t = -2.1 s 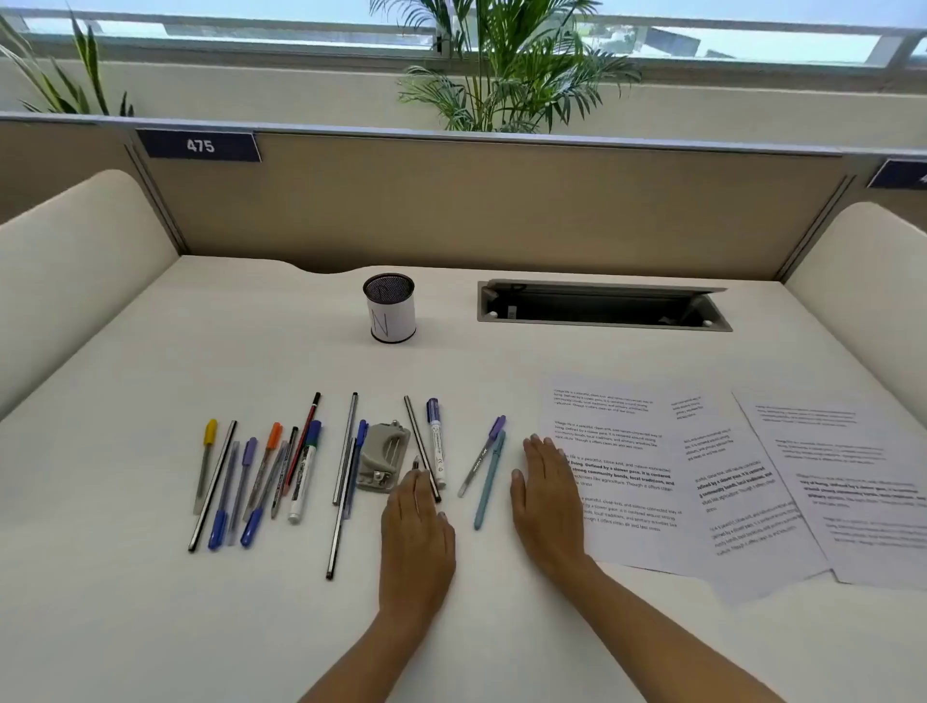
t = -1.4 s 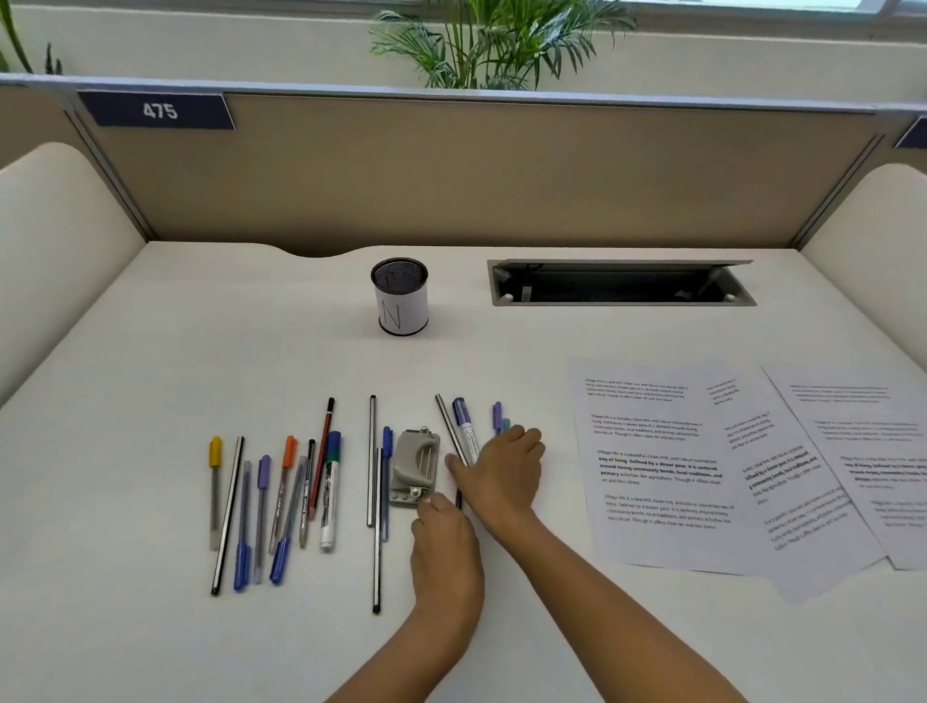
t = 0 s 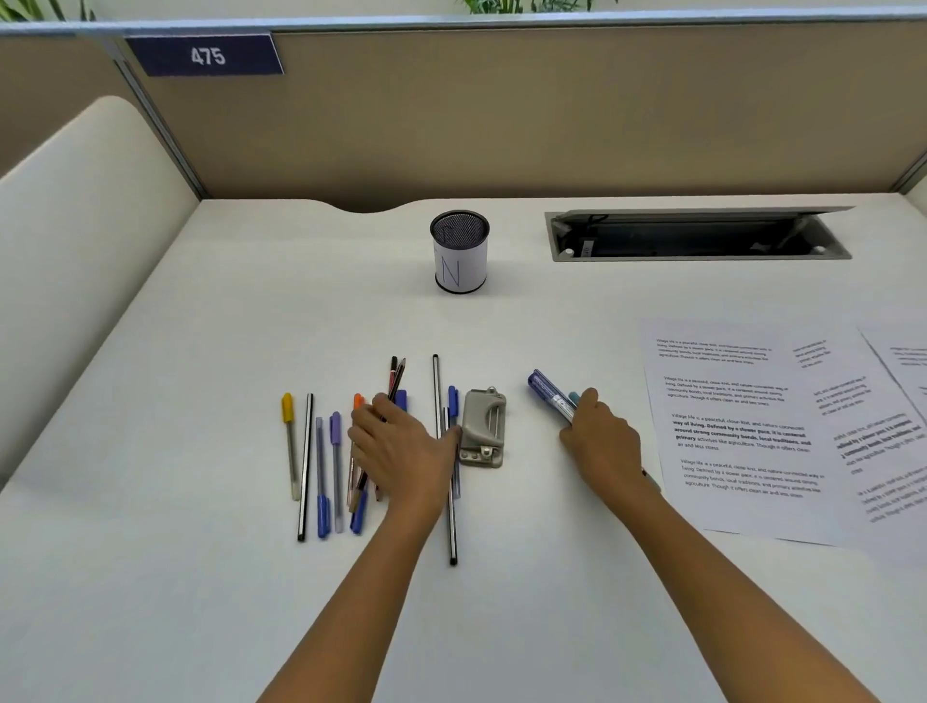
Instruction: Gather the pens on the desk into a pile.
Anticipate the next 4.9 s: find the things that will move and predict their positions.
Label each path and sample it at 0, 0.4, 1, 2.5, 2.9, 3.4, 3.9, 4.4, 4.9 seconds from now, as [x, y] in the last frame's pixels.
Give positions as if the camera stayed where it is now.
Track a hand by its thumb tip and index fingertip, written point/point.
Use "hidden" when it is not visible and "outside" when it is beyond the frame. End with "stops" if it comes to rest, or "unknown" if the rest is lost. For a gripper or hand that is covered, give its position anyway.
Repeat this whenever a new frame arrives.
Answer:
bunch of assorted pens: [371, 457] [372, 453] [347, 444] [357, 431] [392, 442] [395, 436] [364, 410] [369, 390] [354, 390]
small bunch of blue and purple pens: [579, 420] [580, 419] [579, 418] [578, 409] [433, 419] hidden hidden hidden hidden
left hand: [455, 426]/[383, 408] [433, 426]/[334, 401] [378, 433]/[303, 435] [364, 419]/[337, 408] [398, 384]/[406, 410] [400, 390]/[417, 403] [374, 370]/[370, 370] [389, 382]/[367, 361] [374, 403]/[361, 369]
right hand: [582, 423]/[587, 410] [584, 423]/[589, 410] [580, 424]/[589, 414] [573, 416]/[589, 411] [408, 400]/[431, 411] [403, 398]/[405, 399] [388, 396]/[387, 386] [366, 410]/[398, 367] [304, 419]/[340, 363]

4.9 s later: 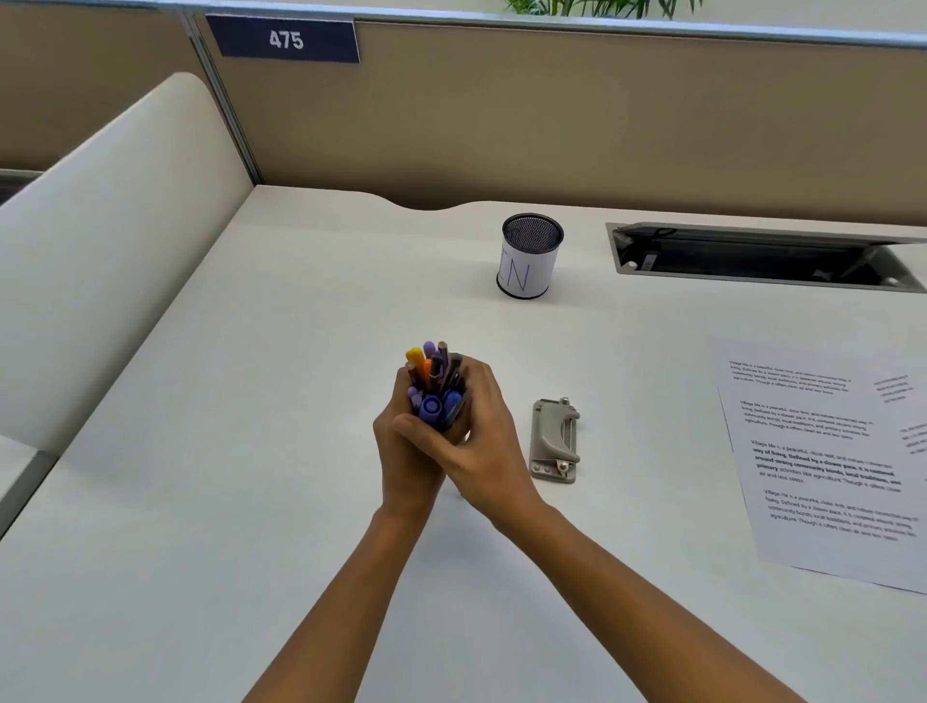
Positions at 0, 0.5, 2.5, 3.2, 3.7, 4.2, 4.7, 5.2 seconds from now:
bunch of assorted pens: [436, 391] [450, 416] [454, 403] [258, 437] [257, 439] [267, 443] [267, 447] [265, 458]
left hand: [455, 407]/[454, 369] [470, 424]/[463, 399] [455, 429]/[451, 419] [279, 453]/[227, 465] [301, 442]/[227, 450] [304, 440]/[235, 417] [308, 432]/[233, 430] [159, 501]/[137, 495]
right hand: [400, 418]/[433, 362] [408, 443]/[462, 367] [419, 418]/[442, 371] [415, 447]/[428, 406] stops

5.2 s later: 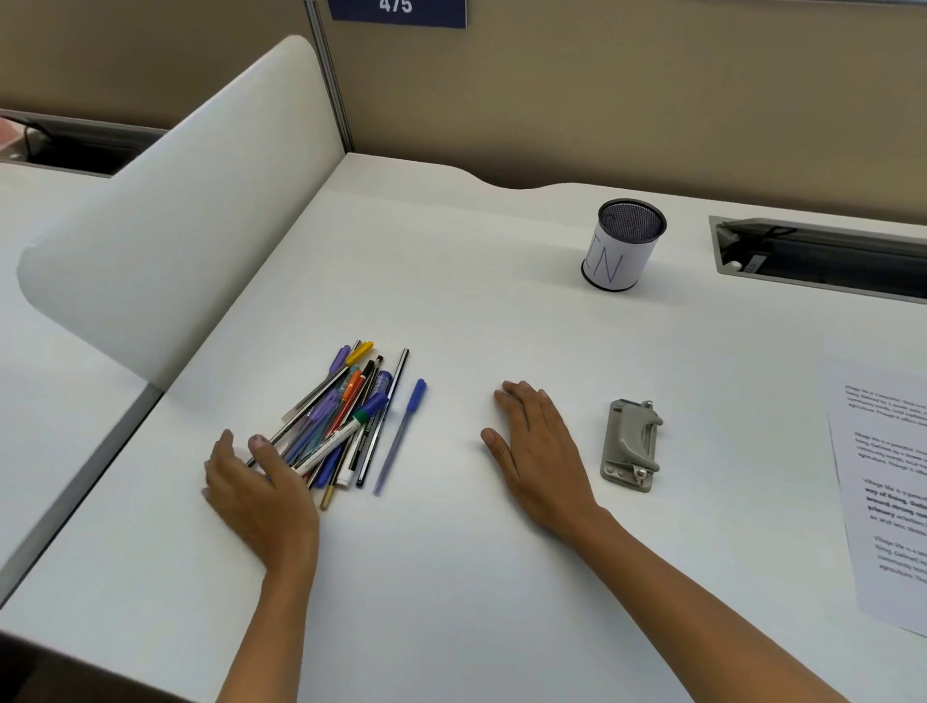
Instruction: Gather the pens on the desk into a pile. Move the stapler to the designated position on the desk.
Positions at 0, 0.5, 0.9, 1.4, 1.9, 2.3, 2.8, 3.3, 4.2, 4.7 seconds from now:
bunch of assorted pens: [339, 419] [352, 409] [357, 401] [374, 383] [357, 399] stops
grey metal stapler: [632, 444] [632, 444] [632, 444] [632, 444] [632, 444] [635, 448] [779, 434] [887, 339] [798, 283] [846, 295]
left hand: [249, 446]/[228, 437] [286, 429]/[275, 411] [310, 426]/[291, 408] [344, 408]/[322, 382] [555, 461]/[544, 406] [556, 463]/[545, 409] [634, 448]/[656, 392] [743, 464]/[718, 409] [750, 465]/[723, 407] [750, 463]/[723, 409]
right hand: [490, 428]/[500, 390] [491, 428]/[500, 391] [491, 427]/[499, 390] [509, 435]/[517, 393] [613, 490]/[656, 384] [613, 491]/[641, 403] [751, 452]/[808, 399] [844, 328]/[918, 340] [762, 280]/[842, 283] [835, 288]/[907, 282]

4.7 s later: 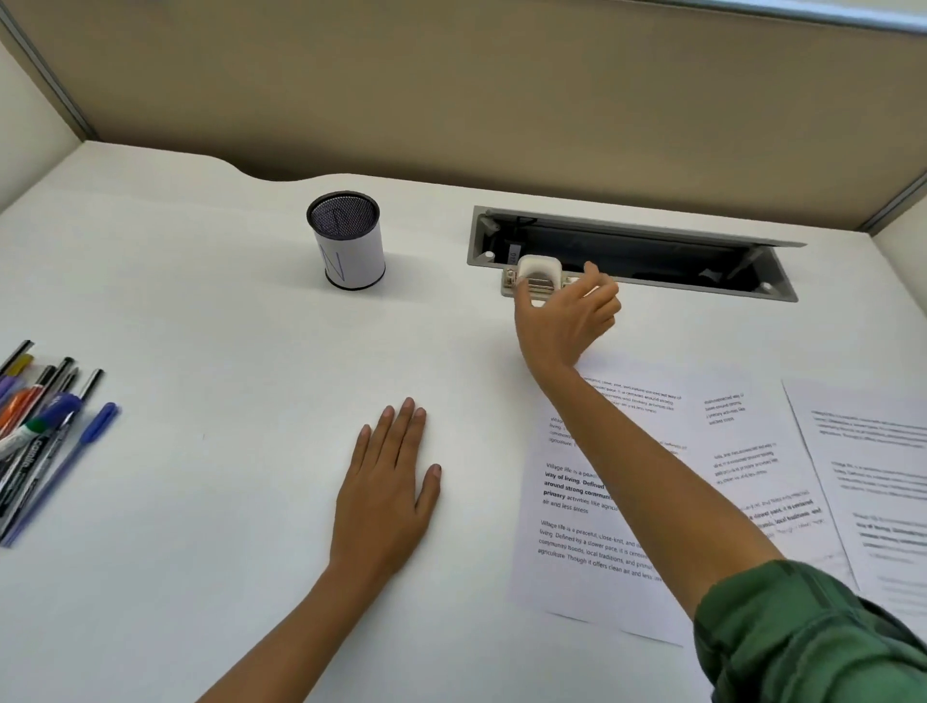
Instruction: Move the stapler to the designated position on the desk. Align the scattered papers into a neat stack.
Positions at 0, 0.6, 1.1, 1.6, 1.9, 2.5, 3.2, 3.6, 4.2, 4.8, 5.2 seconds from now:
printed paper sheets: [739, 486] [739, 486] [716, 494] [669, 489] [653, 487] [638, 477] [605, 396] [552, 467] [600, 474] [600, 445] [569, 370]
left hand: [429, 464]/[416, 409] [497, 481]/[469, 418] [567, 523]/[533, 445] [562, 523]/[532, 449] [551, 529]/[524, 456] [532, 520]/[507, 453] [505, 490]/[497, 435] [514, 521]/[489, 447] [508, 497]/[493, 438] [500, 475]/[495, 430] [445, 396]/[445, 372]
right hand: [527, 278]/[591, 269] [697, 458]/[750, 428] [925, 548]/outside [794, 521]/[860, 523] [839, 510]/[906, 521] [864, 542]/outside [761, 460]/[773, 474] [649, 494]/[691, 491] [719, 490]/[759, 478] [737, 464]/[744, 438] [674, 419]/[723, 337]

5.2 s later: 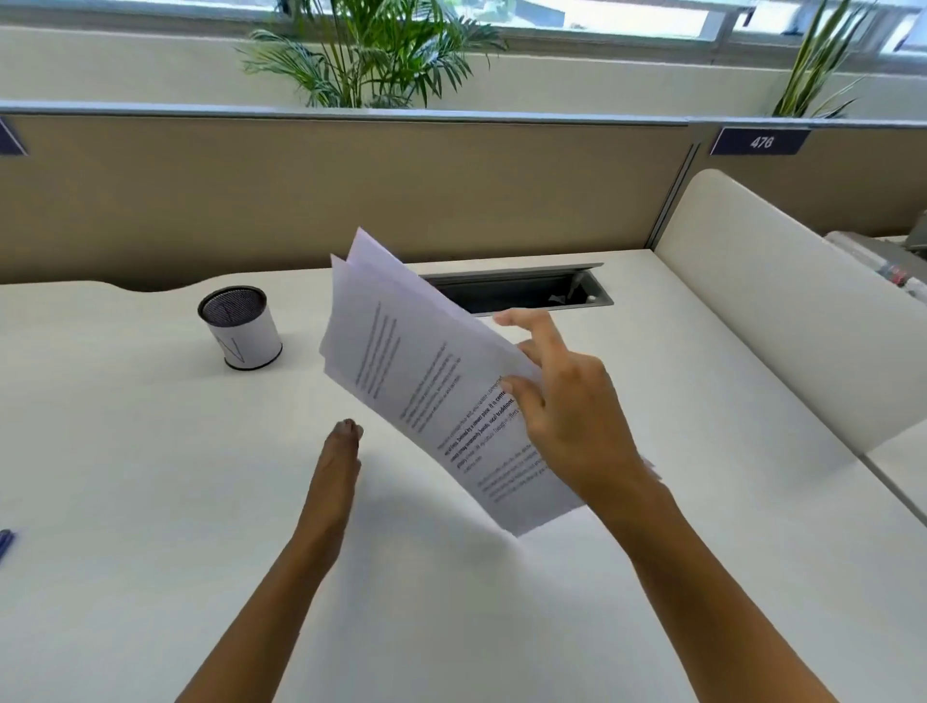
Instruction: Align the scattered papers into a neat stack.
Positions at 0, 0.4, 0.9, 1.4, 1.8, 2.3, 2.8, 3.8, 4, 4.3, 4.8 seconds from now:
printed paper sheets: [456, 391] [375, 363] [378, 431] [373, 457] [370, 465] [318, 410] [297, 391] [357, 458] [358, 458] [364, 461] [316, 415]
left hand: [345, 423]/[346, 410] [262, 370]/[267, 355] [250, 431]/[267, 427] [239, 461]/[251, 473] [256, 487]/[257, 506] [204, 449]/[211, 459] outside/[95, 436] [185, 513]/[199, 519] [204, 528]/[215, 532] [214, 535]/[223, 545] [207, 515]/[214, 504]
right hand: [484, 378]/[500, 321] [481, 368]/[492, 360] [482, 421]/[479, 424] [475, 447]/[472, 436] [466, 464]/[462, 458] [453, 483]/[493, 452] [460, 449]/[448, 432] [491, 482]/[473, 476] [487, 489]/[470, 482] [488, 493]/[471, 486] [441, 500]/[446, 492]

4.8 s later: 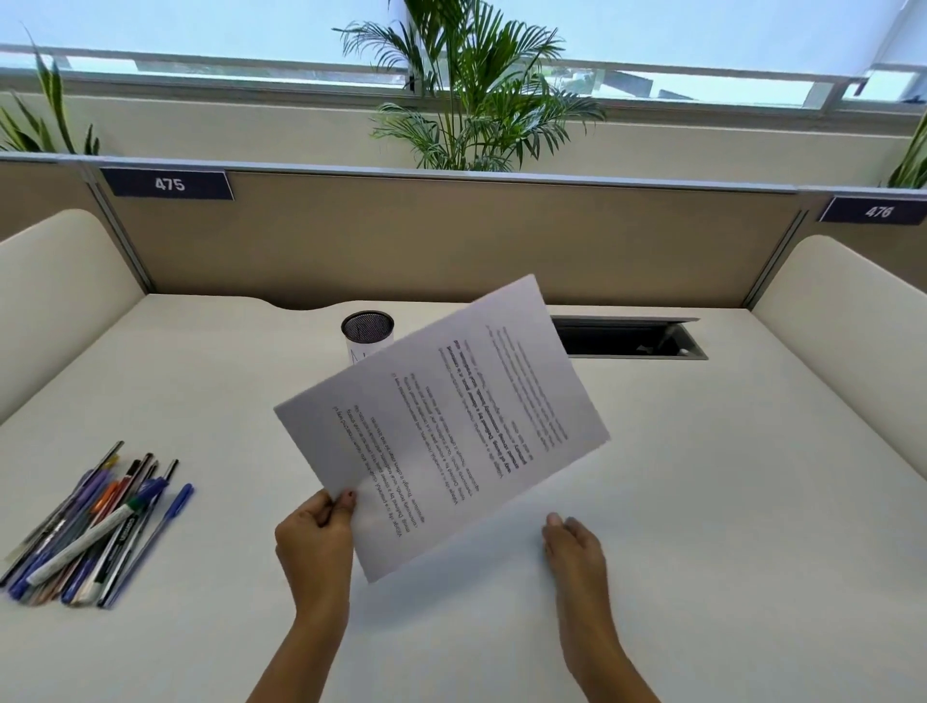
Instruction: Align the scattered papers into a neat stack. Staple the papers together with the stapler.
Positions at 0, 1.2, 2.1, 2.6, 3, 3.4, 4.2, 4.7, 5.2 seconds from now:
printed paper sheets: [442, 423] [492, 399] [440, 407] [454, 399] [458, 451] [474, 465] [467, 443] [535, 410] [604, 447]
left hand: [351, 493]/[357, 485] [402, 442]/[404, 453] [386, 473]/[393, 483] [330, 455]/[335, 438] [337, 450]/[342, 444] [363, 502]/[365, 508] [372, 492]/[378, 476] [456, 490]/[465, 480] [448, 385]/[454, 379]
right hand: [545, 515]/[545, 511] [569, 452]/[554, 446] [523, 514]/[551, 484] [542, 476]/[535, 461] [575, 469]/[564, 471] [574, 503]/[568, 499] [564, 495]/[587, 488] [552, 470]/[552, 457] [647, 476]/[643, 465]

